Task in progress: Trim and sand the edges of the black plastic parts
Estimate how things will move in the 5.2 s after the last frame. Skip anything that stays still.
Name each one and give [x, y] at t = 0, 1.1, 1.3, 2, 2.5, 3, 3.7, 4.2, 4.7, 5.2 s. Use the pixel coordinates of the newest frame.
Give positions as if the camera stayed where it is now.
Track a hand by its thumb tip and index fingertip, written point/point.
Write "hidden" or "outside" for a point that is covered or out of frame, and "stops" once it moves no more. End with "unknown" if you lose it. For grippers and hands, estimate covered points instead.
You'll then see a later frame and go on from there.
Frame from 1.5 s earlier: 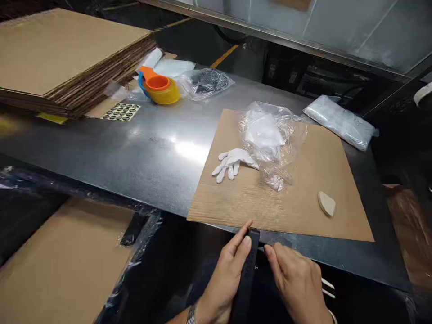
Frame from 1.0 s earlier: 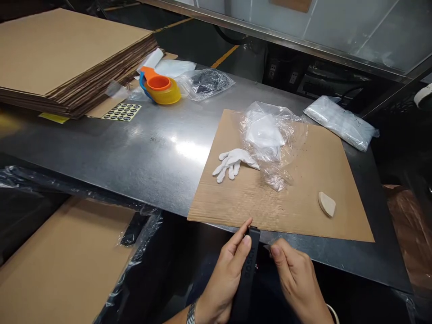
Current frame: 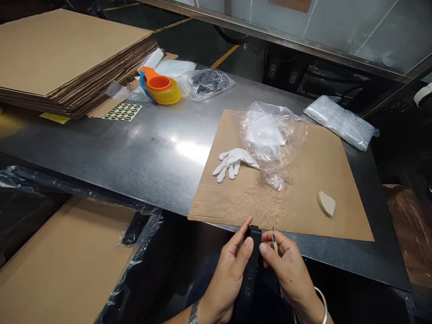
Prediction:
black plastic housing: [248, 272] [244, 272] [246, 268] [275, 244] [274, 239] [269, 236] [268, 241] [265, 231] [264, 226] [263, 228]
utility knife: [277, 257] [305, 213] [300, 212] [285, 196] stops
left hand: [252, 235]/[252, 217] [249, 229]/[264, 232] [246, 226]/[260, 238] [254, 235]/[260, 231] [263, 260]/[266, 244] [255, 262]/[261, 241] [245, 268]/[246, 250] [241, 255]/[234, 251] [240, 254]/[233, 248] [244, 260]/[247, 221]
right hand: [258, 244]/[259, 244] [288, 203]/[287, 202] [288, 208]/[289, 200] [309, 240]/[294, 227] [307, 222]/[290, 212] [301, 216]/[286, 208] [296, 212]/[283, 207] [292, 204]/[280, 200] [293, 202]/[279, 198] [289, 200]/[275, 199]

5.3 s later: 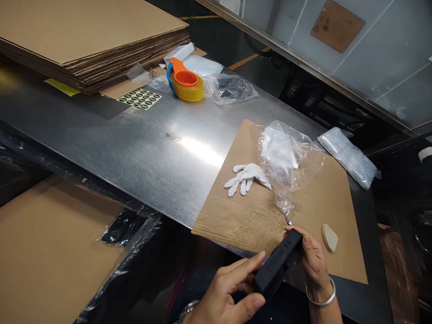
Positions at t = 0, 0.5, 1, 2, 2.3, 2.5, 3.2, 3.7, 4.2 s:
black plastic housing: [278, 264] [277, 263] [278, 266] [249, 287] [253, 301] [255, 307] [254, 311] [257, 278] [275, 252]
left hand: [262, 302]/[266, 256] [262, 297]/[263, 266] [264, 306]/[262, 277] [233, 261]/[238, 242] [243, 273]/[247, 253] [250, 280]/[252, 262] [254, 282]/[258, 269] [242, 251]/[245, 241] [267, 288]/[265, 275]

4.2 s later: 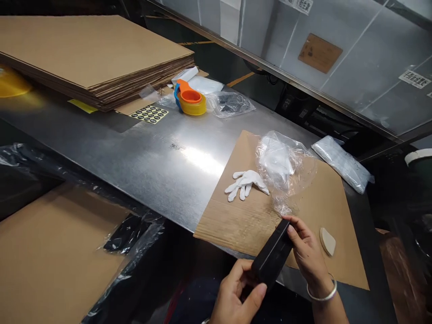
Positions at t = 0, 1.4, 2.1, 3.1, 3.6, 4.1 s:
black plastic housing: [273, 254] [261, 227] [263, 227] [263, 234] [253, 261] [250, 251]
small clear plastic bag: hidden hidden [312, 173] [246, 197] [252, 227] [246, 236]
left hand: [265, 283]/[263, 273] [264, 210]/[268, 207] [307, 173]/[305, 173] [241, 201]/[247, 194] [244, 223]/[247, 223] [249, 243]/[256, 234]
right hand: [287, 225]/[282, 218] [291, 173]/[288, 172] [304, 178]/[301, 181] [267, 231]/[271, 233] [262, 263]/[259, 276] [257, 253]/[254, 250]

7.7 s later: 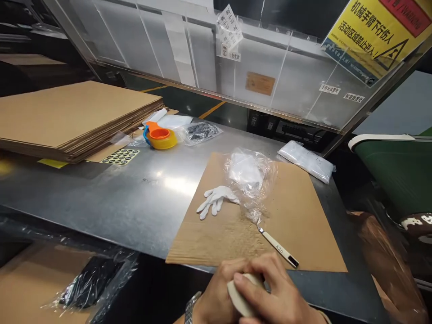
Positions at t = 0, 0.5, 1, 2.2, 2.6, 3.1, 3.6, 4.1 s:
black plastic housing: [251, 281] [230, 297] [226, 295] [224, 301] [220, 297] [216, 291] [224, 304] [220, 300]
beige sanding block: [242, 295] [250, 292] [259, 295] outside [234, 322] [268, 273] [293, 233] [293, 233]
left hand: [253, 293]/[259, 290] outside/[251, 292] [225, 259]/[239, 250] [228, 264]/[240, 255] [218, 254]/[230, 246] [220, 256]/[228, 260] [237, 279]/[235, 268] [216, 257]/[229, 248]
right hand: [258, 316]/[246, 274] [250, 312]/[242, 271] [257, 303]/[256, 276] outside outside/[233, 308] [268, 277]/[270, 257] [268, 253]/[266, 237] [267, 252]/[266, 241]

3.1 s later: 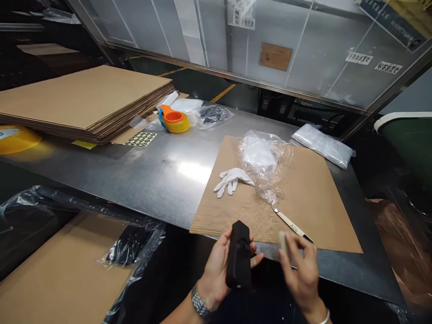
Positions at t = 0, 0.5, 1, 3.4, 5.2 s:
black plastic housing: [239, 256] [248, 267] [242, 264] [219, 246] [217, 245]
utility knife: [292, 225] [292, 225] [289, 224] [249, 306] [253, 305]
beige sanding block: [284, 246] [308, 213] stops
left hand: [239, 228]/[248, 232] [257, 248]/[254, 239] [236, 228]/[246, 223] [197, 226]/[212, 209] [193, 229]/[207, 213]
right hand: [285, 249]/[288, 232] [285, 228]/[282, 215] [284, 228]/[282, 219] [236, 293]/outside [251, 293]/[244, 281]

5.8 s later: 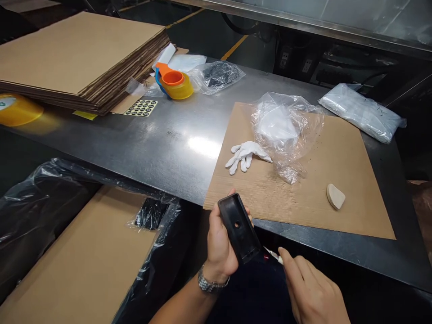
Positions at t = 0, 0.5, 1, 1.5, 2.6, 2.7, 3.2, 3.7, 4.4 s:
black plastic housing: [239, 228] [240, 230] [240, 231] [242, 232] [248, 229] [250, 226] [253, 231] [261, 239] [265, 256]
utility knife: [290, 265] [298, 283] [299, 284] [305, 284] [288, 273] [284, 293] [317, 210] [319, 204] [319, 204]
left hand: [222, 201]/[234, 189] [221, 203]/[234, 189] [220, 206]/[234, 190] [224, 204]/[236, 191] [233, 200]/[247, 189] [235, 197]/[250, 187] [244, 198]/[262, 207] [257, 206]/[274, 226] [269, 222]/[289, 235]
right hand: [291, 270]/[280, 249] [281, 276]/[277, 253] [282, 277]/[278, 256] [282, 271]/[279, 250] [274, 262]/[277, 284] [270, 268]/[268, 303] [309, 203]/[306, 201] [262, 274]/[251, 271] [265, 259]/[261, 267]

